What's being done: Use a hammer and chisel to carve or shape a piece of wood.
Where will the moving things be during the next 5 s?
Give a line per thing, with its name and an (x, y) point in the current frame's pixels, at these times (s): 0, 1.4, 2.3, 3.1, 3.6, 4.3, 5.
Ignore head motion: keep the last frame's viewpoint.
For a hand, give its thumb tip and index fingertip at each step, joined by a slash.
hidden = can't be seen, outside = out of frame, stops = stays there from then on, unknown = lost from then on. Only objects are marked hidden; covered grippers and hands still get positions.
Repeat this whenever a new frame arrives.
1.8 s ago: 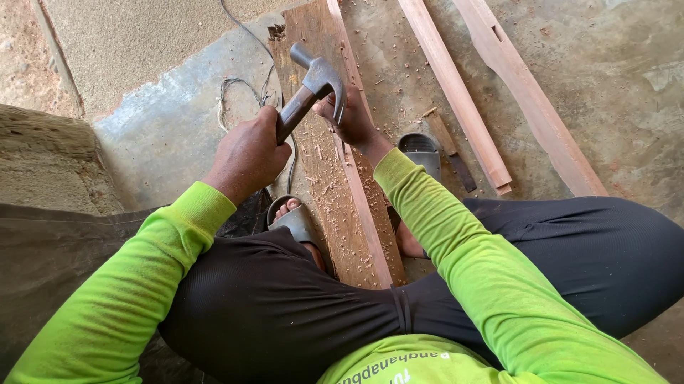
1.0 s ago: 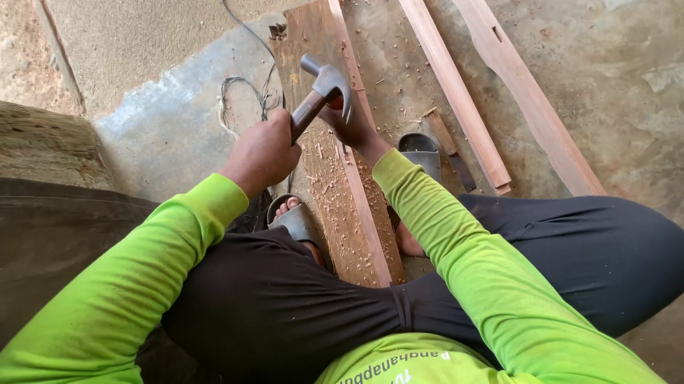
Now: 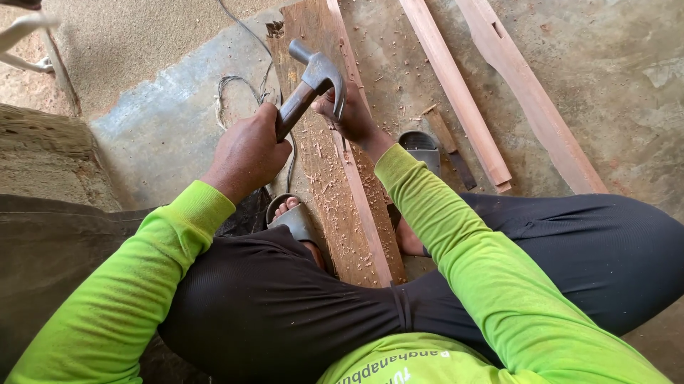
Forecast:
claw hammer with dark wooden handle: (298, 102) (294, 100) (282, 74) (299, 101) (296, 102) (309, 106) (302, 102)
left hand: (283, 144)/(270, 130) (281, 141)/(269, 129) (280, 115)/(264, 103) (285, 141)/(272, 127) (283, 144)/(270, 130) (296, 143)/(284, 128) (288, 143)/(276, 129)

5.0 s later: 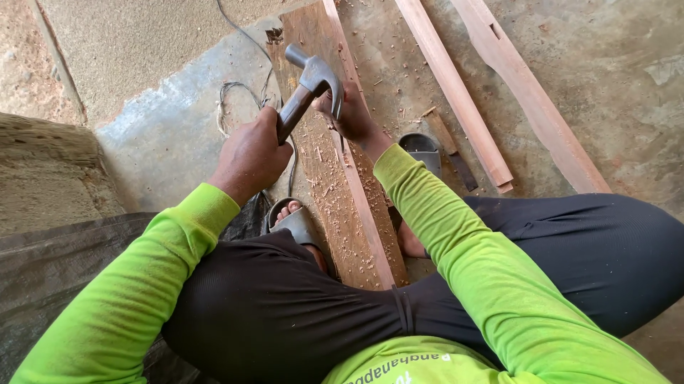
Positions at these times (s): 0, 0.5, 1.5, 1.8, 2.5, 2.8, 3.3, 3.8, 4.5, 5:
claw hammer with dark wooden handle: (297, 106) (297, 107) (301, 111) (287, 104) (288, 113) (287, 114) (274, 112) (230, 117) (280, 97) (287, 96)
chisel with reddish handle: (336, 117) (334, 117) (340, 129) (338, 112) (359, 145) (363, 137) (363, 143) (370, 119) (396, 75) (485, 81)
left hand: (284, 146)/(272, 132) (284, 148)/(272, 135) (291, 152)/(278, 138) (277, 145)/(264, 133) (276, 152)/(265, 138) (275, 150)/(264, 137) (262, 150)/(251, 135) (270, 146)/(236, 148) (301, 97)/(277, 88) (305, 116)/(285, 109)
right hand: (315, 103)/(327, 108) (314, 103)/(320, 108) (313, 116)/(318, 115) (318, 112)/(331, 113) (336, 172)/(344, 148) (340, 159)/(358, 136) (344, 169)/(356, 142) (347, 138)/(365, 122) (364, 97)/(379, 82) (449, 122)/(463, 103)

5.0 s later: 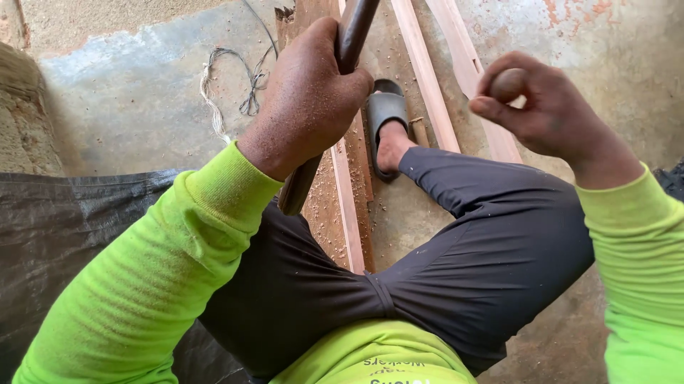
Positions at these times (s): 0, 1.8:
chisel with reddish handle: (511, 87) (345, 70)
right hand: (471, 117)/(486, 103) (342, 86)/(342, 74)

